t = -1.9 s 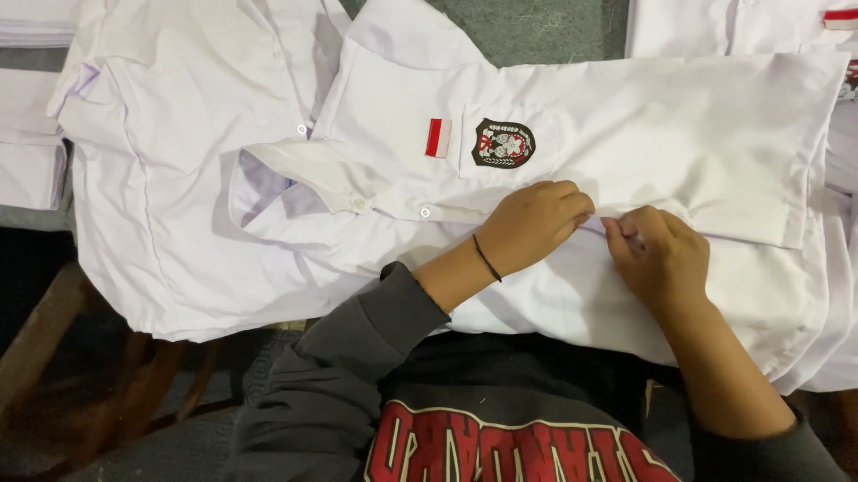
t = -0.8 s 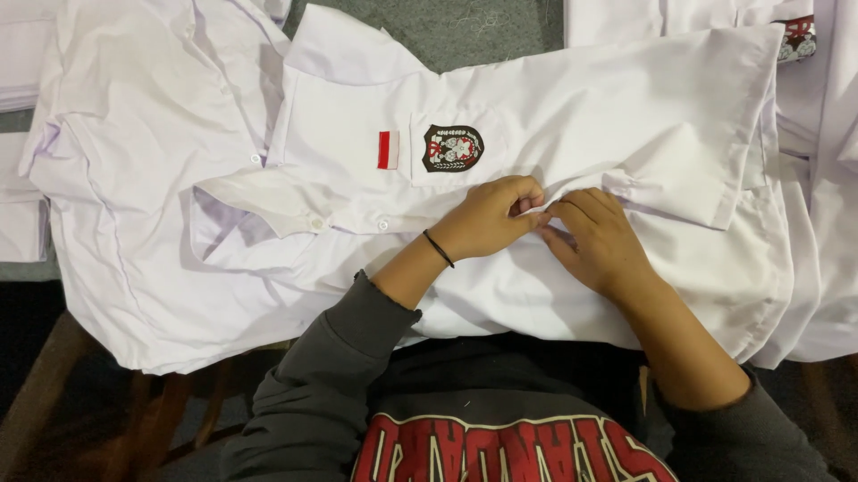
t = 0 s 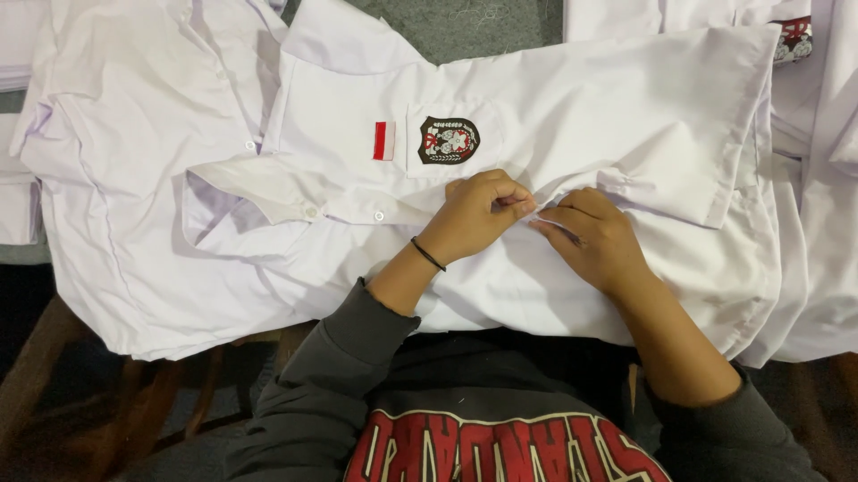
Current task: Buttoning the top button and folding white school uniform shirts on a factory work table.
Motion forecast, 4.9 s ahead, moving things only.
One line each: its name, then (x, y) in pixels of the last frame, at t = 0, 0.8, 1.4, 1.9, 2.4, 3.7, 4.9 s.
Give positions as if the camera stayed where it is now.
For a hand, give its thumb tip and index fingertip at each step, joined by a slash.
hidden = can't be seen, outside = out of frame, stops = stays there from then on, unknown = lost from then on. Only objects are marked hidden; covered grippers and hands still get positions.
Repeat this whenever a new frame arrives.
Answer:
left hand: (529, 209)/(529, 206) (526, 220)/(531, 218) (526, 218)/(529, 222) (524, 214)/(528, 218) (525, 218)/(535, 201) (507, 224)/(529, 222) (634, 180)/(637, 183)
right hand: (535, 220)/(542, 218) (536, 218)/(539, 214) (544, 220)/(546, 221) (541, 217)/(544, 214) (545, 211)/(551, 225) (541, 211)/(542, 214) (633, 210)/(634, 200)

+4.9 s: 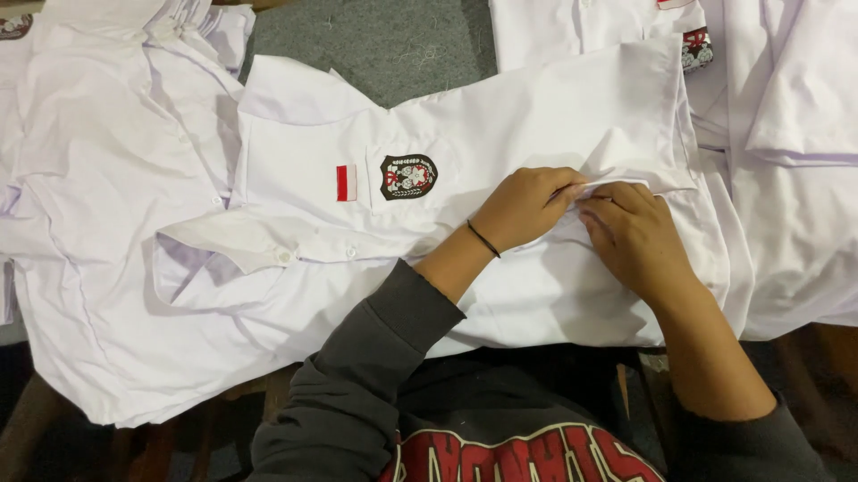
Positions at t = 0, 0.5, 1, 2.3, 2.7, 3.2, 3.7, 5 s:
white school uniform shirt with crest and flag patch: (453, 225) (451, 224) (454, 227) (447, 226) (448, 227) (443, 229) (437, 236) (371, 247)
left hand: (578, 189)/(582, 191) (580, 198)/(579, 198) (587, 203)/(585, 213) (580, 214)/(583, 207) (577, 210)/(589, 200) (524, 250)/(536, 220) (187, 315)/(163, 286) (244, 282)/(243, 248)
right hand: (584, 217)/(583, 207) (594, 217)/(600, 203) (599, 220)/(603, 212) (593, 211)/(600, 217) (592, 201)/(596, 221) (584, 219)/(585, 214) (500, 224)/(516, 179) (282, 235)/(285, 220)

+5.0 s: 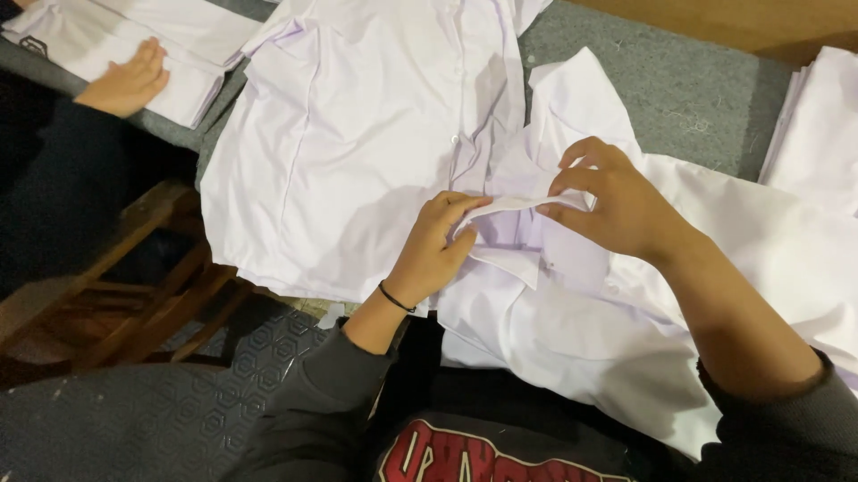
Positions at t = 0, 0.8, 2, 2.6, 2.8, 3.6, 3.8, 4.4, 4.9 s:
white school uniform shirt with crest and flag patch: (637, 274) (646, 276) (660, 277) (656, 277) (654, 277) (641, 279) (640, 280) (650, 282) (648, 282)
left hand: (470, 228)/(490, 200) (479, 210)/(486, 220) (494, 198)/(509, 198) (496, 206)/(505, 225) (493, 210)/(501, 232) (461, 199)/(475, 187) (459, 210)/(465, 203) (513, 218)/(526, 204) (506, 242)/(510, 233)
right hand: (551, 213)/(553, 201) (566, 206)/(554, 217) (589, 248)/(575, 240) (597, 240)/(583, 261) (604, 235)/(593, 265) (609, 236)/(588, 246) (601, 237)/(591, 258) (564, 232)/(549, 222) (646, 234)/(627, 222)

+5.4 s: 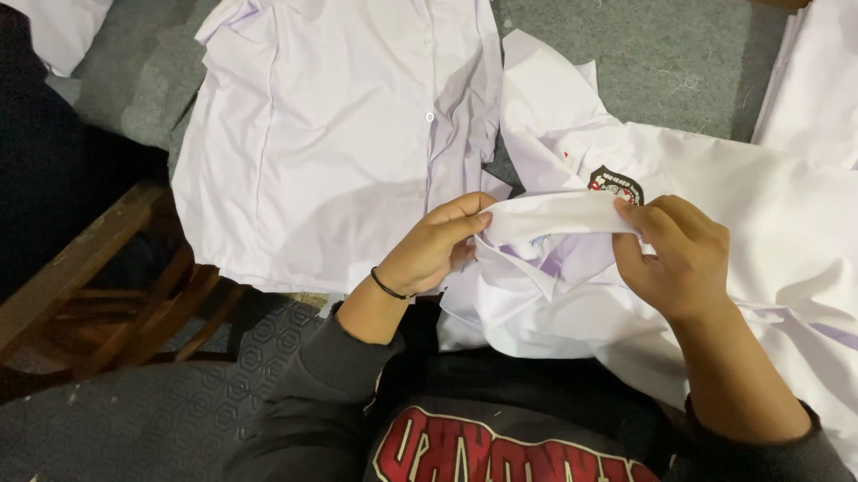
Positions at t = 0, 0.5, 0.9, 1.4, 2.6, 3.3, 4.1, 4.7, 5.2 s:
left hand: (491, 217)/(503, 219) (494, 218)/(519, 207) (518, 212)/(533, 204) (498, 250)/(488, 237) (483, 229)/(503, 212) (494, 244)/(498, 235) (503, 266)/(512, 220) (506, 270)/(522, 222) (511, 263)/(488, 240)
right hand: (644, 217)/(625, 210) (602, 225)/(608, 198) (551, 220)/(541, 207) (573, 203)/(581, 224) (595, 200)/(586, 205) (559, 209)/(558, 215) (582, 184)/(563, 189) (581, 182)/(560, 189) (549, 190)/(552, 193)

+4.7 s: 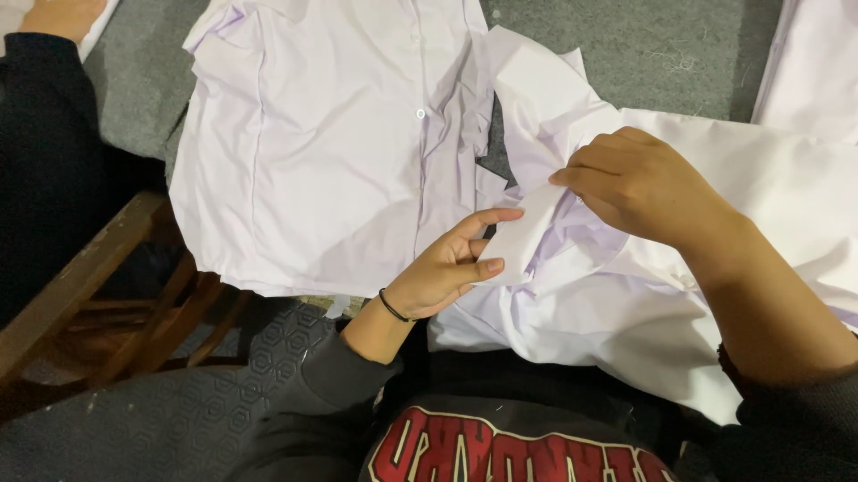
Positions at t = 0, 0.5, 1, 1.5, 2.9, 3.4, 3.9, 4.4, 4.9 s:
white school uniform shirt with crest and flag patch: (633, 257) (633, 258) (636, 258) (638, 257) (630, 255) (628, 255) (631, 259) (617, 270) (718, 295)
left hand: (503, 263)/(517, 213) (507, 256)/(483, 234) (432, 220)/(424, 222) (463, 198)/(459, 179) (450, 183)/(455, 183) (458, 187)/(454, 186) (442, 195)/(453, 157) (443, 228)/(454, 212) (544, 56)/(517, 86)
right hand: (575, 170)/(554, 178) (543, 180)/(546, 183) (562, 179)/(558, 173) (512, 208)/(518, 168) (529, 193)/(510, 175) (528, 195)/(510, 173) (512, 234)/(494, 182) (598, 162)/(571, 148) outside/(853, 171)

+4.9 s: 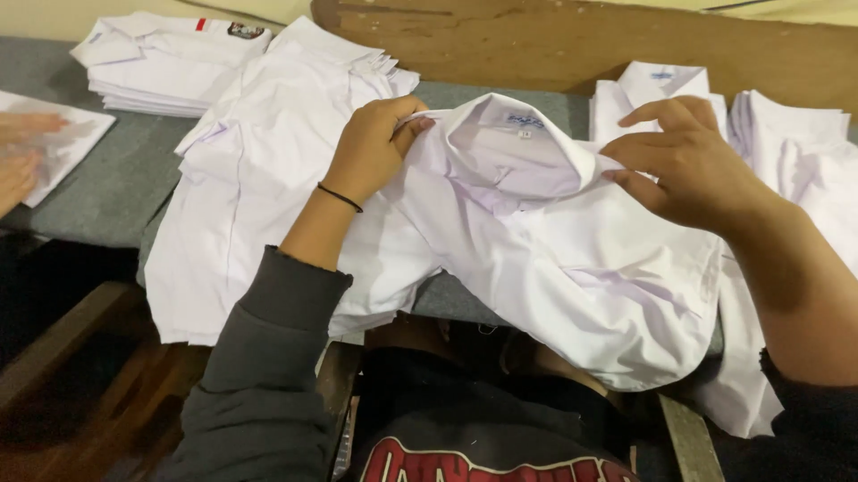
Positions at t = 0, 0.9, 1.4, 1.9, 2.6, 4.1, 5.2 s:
white school uniform shirt with crest and flag patch: (563, 241) (522, 288) (524, 266) (530, 261) (525, 241) (515, 264) (514, 261)
left hand: (430, 114)/(421, 134) (430, 158)/(396, 163) (440, 133)/(435, 141) (438, 153)/(449, 146) (464, 298)/(458, 302) (408, 312)/(402, 283) (390, 302)/(410, 298)
right hand: (614, 172)/(607, 162) (671, 232)/(677, 252) (653, 241)/(669, 247) (671, 173)/(678, 182) (612, 337)/(601, 287) (636, 283)/(638, 297) (627, 287)/(613, 278)

